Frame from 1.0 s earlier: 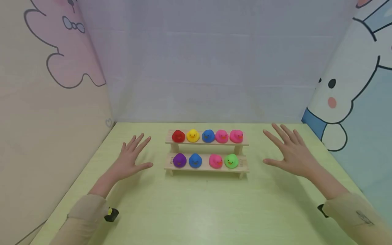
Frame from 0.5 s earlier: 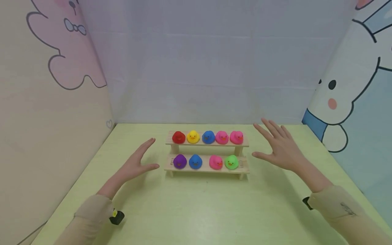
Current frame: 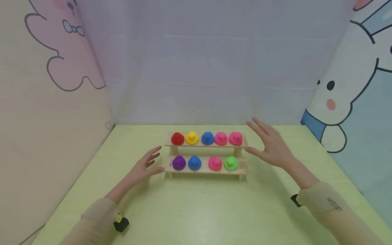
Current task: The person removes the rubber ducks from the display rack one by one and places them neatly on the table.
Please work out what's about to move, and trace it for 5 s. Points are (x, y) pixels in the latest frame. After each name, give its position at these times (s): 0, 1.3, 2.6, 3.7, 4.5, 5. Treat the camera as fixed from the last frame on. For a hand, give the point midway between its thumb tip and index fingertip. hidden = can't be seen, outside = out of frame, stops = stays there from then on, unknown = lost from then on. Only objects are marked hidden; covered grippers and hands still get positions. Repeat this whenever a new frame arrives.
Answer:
pink rubber duck: (236, 139) (236, 138) (243, 136) (254, 139) (253, 147) (253, 146)
right hand: (246, 136) (236, 137) (243, 135) (254, 138) (253, 146) (252, 146)

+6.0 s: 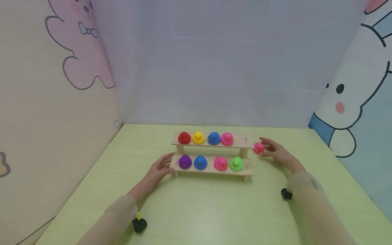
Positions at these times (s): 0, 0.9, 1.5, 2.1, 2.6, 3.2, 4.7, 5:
pink rubber duck: (227, 139) (227, 139) (227, 139) (227, 139) (227, 139) (227, 139) (232, 138) (243, 132)
right hand: (259, 145) (257, 130) (241, 122) (227, 133) (226, 138) (226, 138) (232, 137) (242, 132)

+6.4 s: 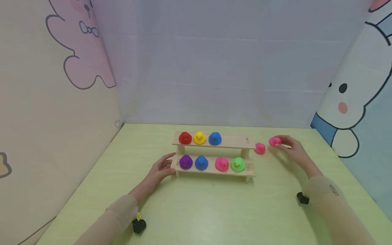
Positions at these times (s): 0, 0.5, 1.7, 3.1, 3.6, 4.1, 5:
pink rubber duck: (275, 142) (276, 149) stops
right hand: (275, 141) (275, 148) (276, 149) (268, 124) (240, 116) (221, 125) (210, 137)

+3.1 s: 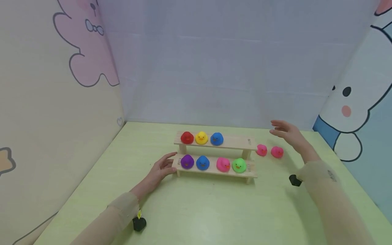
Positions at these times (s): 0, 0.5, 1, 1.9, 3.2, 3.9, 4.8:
blue rubber duck: (217, 139) (217, 139) (217, 139) (217, 138) (216, 139) (216, 139) (233, 128)
right hand: (270, 126) (243, 117) (223, 125) (212, 137) (212, 137) (213, 137) (231, 126)

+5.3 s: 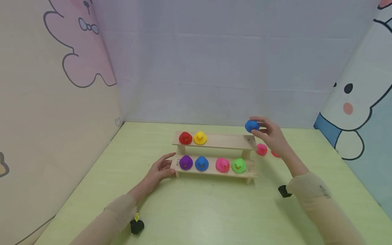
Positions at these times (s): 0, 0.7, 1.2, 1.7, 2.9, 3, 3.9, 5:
blue rubber duck: (252, 126) (282, 130) (294, 141) (298, 153) stops
right hand: (250, 125) (282, 131) (294, 140) (297, 150) (296, 149) (296, 149) (294, 144) (234, 109)

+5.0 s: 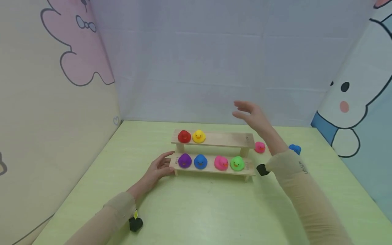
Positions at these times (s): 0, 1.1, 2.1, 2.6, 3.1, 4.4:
yellow rubber duck: (199, 137) (199, 137) (199, 136) (199, 136) (199, 135) (207, 132)
right hand: (233, 108) (197, 126) (195, 136) (195, 135) (195, 135) (204, 130)

